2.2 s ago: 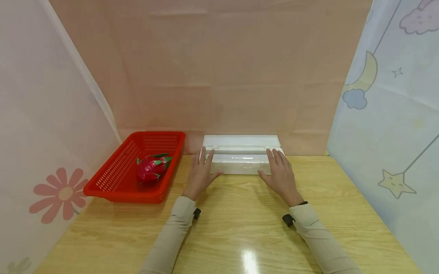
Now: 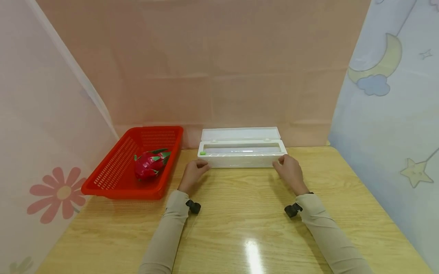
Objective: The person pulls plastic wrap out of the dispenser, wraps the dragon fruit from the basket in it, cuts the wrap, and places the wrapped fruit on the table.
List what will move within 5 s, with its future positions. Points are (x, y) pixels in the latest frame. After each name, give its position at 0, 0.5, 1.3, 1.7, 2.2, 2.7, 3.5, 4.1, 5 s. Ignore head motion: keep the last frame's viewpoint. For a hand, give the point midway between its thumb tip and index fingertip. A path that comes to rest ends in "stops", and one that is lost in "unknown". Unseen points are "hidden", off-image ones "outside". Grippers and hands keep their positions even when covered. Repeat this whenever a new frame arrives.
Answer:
clear plastic wrap sheet: (241, 158) (243, 157) (240, 156) (241, 156) (243, 157) (243, 157) (243, 154) (243, 148) (241, 146)
left hand: (212, 167) (215, 168) (211, 158) (212, 157) (213, 158) (212, 157) (211, 157) (209, 150) (208, 143)
right hand: (282, 163) (282, 163) (270, 162) (279, 160) (283, 169) (282, 167) (288, 156) (285, 144) (283, 137)

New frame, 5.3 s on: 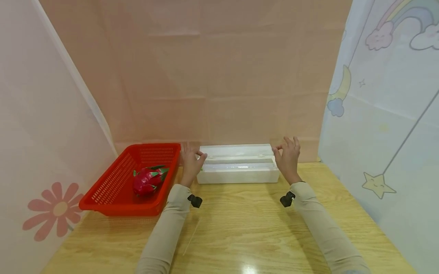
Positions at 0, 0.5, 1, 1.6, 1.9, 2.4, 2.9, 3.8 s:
left hand: (207, 156) (207, 153) (206, 150) (206, 146) (205, 147) (205, 145) stops
right hand: (279, 150) (279, 148) (281, 144) (281, 141) (282, 140) (282, 139) (281, 137) (284, 135)

